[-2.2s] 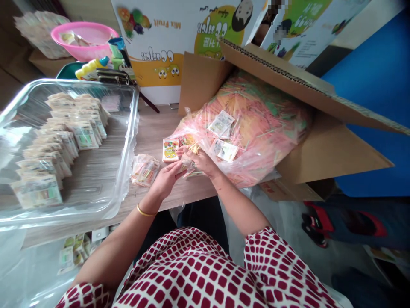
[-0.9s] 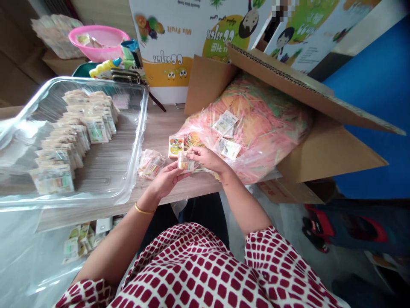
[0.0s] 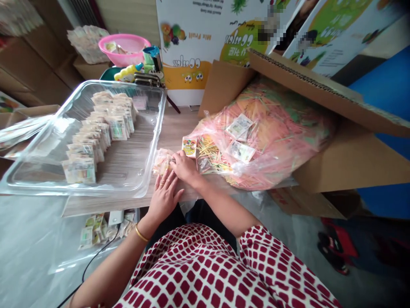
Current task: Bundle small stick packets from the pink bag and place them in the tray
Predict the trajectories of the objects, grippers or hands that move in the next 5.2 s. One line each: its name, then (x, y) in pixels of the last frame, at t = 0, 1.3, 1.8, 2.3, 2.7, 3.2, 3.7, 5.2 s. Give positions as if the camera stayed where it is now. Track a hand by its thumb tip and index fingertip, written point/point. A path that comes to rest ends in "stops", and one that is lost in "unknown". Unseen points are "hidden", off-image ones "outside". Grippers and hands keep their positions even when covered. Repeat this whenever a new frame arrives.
bundle of small stick packets: (165, 162) (172, 177) (183, 183) (176, 173) (179, 176) (179, 176) (179, 176) (119, 134)
left hand: (182, 190)/(181, 175) (178, 191)/(159, 174) (181, 187)/(180, 180) unknown
right hand: (171, 161)/(171, 160) (165, 165)/(170, 167) (198, 169)/(193, 165) (183, 174)/(182, 164) (172, 186)/(185, 162) (170, 184)/(183, 157) (177, 185)/(171, 165) (114, 133)/(115, 123)

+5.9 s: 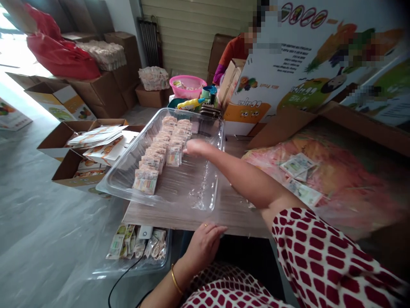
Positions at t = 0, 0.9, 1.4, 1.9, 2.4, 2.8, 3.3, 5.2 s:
small clear stick packet: hidden hidden (309, 160) (262, 218) (247, 209) (243, 206) (236, 204) (249, 193)
left hand: (217, 235)/(227, 229) (234, 227)/(237, 222) (250, 221)/(250, 216) (259, 212)/(258, 210) (254, 212)/(247, 208) (245, 206)/(243, 204) (239, 203)/(237, 203) (255, 197)/(251, 196)
right hand: (183, 151)/(188, 152) (304, 164)/(299, 165) (328, 156)/(321, 157) (266, 208)/(271, 214) (256, 179)/(254, 174) (257, 181)/(256, 175) (254, 175)/(252, 171) (252, 197)/(249, 194)

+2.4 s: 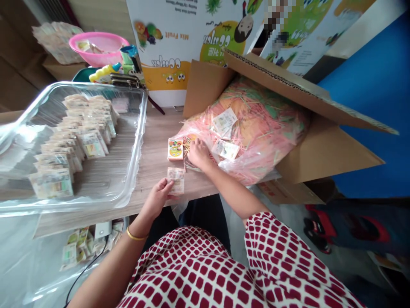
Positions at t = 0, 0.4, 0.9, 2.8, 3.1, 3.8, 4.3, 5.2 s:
small clear stick packet: (176, 180) (173, 179) (167, 179) (179, 165) (182, 165) (180, 167) (180, 167) (178, 174)
left hand: (177, 181)/(179, 179) (172, 178)/(176, 176) (167, 177)/(170, 177) (178, 167)/(181, 167) (178, 169)/(181, 168) (176, 171)/(180, 169) stops
right hand: (192, 149)/(192, 145) (193, 150)/(194, 145) (191, 146)/(191, 142) (183, 167)/(183, 165) unknown

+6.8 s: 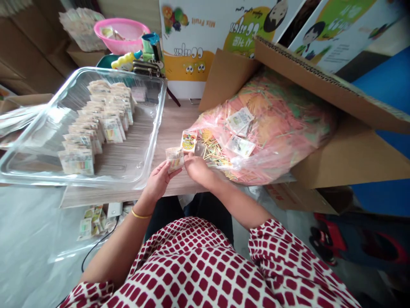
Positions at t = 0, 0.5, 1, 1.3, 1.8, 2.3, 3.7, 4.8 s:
small clear stick packet: (174, 158) (183, 161) (185, 163) (184, 166) (180, 165) (174, 155) (164, 155) (164, 155)
small clear stick packet: hidden hidden hidden hidden hidden hidden (202, 158) (194, 187)
left hand: (171, 161)/(176, 159) (179, 165)/(185, 163) (181, 169)/(187, 166) (182, 170)/(189, 168) (185, 173)/(187, 166) (171, 171)/(165, 160) (191, 168)/(186, 149) (190, 188)/(194, 187)
right hand: (189, 163)/(183, 162) (198, 143)/(197, 128) (199, 154)/(195, 156) (189, 161)/(180, 154) (181, 166)/(174, 159) (177, 146)/(176, 148) (212, 150)/(212, 157) (193, 161)/(196, 157)

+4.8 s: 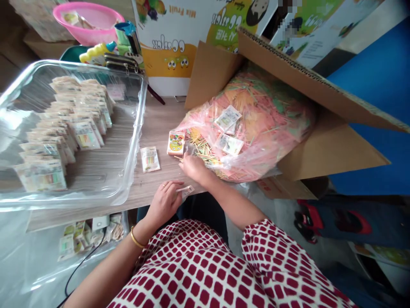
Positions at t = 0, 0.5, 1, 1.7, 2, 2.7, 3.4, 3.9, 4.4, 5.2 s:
small clear stick packet: (184, 191) (166, 183) (167, 182) (166, 183) (168, 183) (160, 174) (170, 167) (180, 161) (187, 160) (190, 158)
left hand: (180, 193)/(184, 191) (164, 184)/(165, 185) (165, 184)/(165, 185) (165, 184)/(165, 186) (165, 185)/(166, 187) (158, 174)/(162, 173) (168, 167)/(171, 170) (181, 161)/(182, 160) (180, 161)/(184, 160) (182, 161)/(188, 160)
right hand: (182, 163)/(185, 158) (200, 161)/(199, 156) (197, 170)/(196, 166) (199, 159)/(198, 158) (199, 152)/(205, 148) (206, 152)/(201, 150) (205, 131)/(202, 129) (187, 158)/(185, 152) (198, 138)/(198, 151) (201, 135)/(191, 150)

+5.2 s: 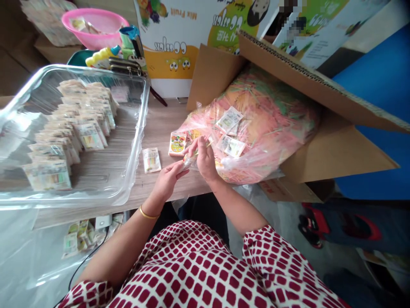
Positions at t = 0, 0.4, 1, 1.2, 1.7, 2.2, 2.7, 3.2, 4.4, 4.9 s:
small clear stick packet: (190, 159) (192, 157) (193, 154) (193, 156) (193, 156) (189, 159) (181, 161) (174, 154) (150, 159) (150, 159)
left hand: (183, 162)/(188, 161) (186, 156)/(190, 156) (191, 155)/(194, 152) (191, 155)/(195, 154) (193, 159)/(195, 156) (190, 167)/(193, 157) (181, 168)/(185, 161) (163, 172)/(162, 163) (171, 184)/(165, 168) (170, 184)/(167, 170)
right hand: (201, 136)/(191, 151) (196, 137)/(187, 144) (198, 134)/(187, 137) (202, 130)/(188, 140) (191, 142)/(185, 146) (199, 136)/(195, 127) (182, 152)/(175, 148) (172, 152)/(171, 152) (229, 122)/(223, 123) (244, 110)/(241, 114)

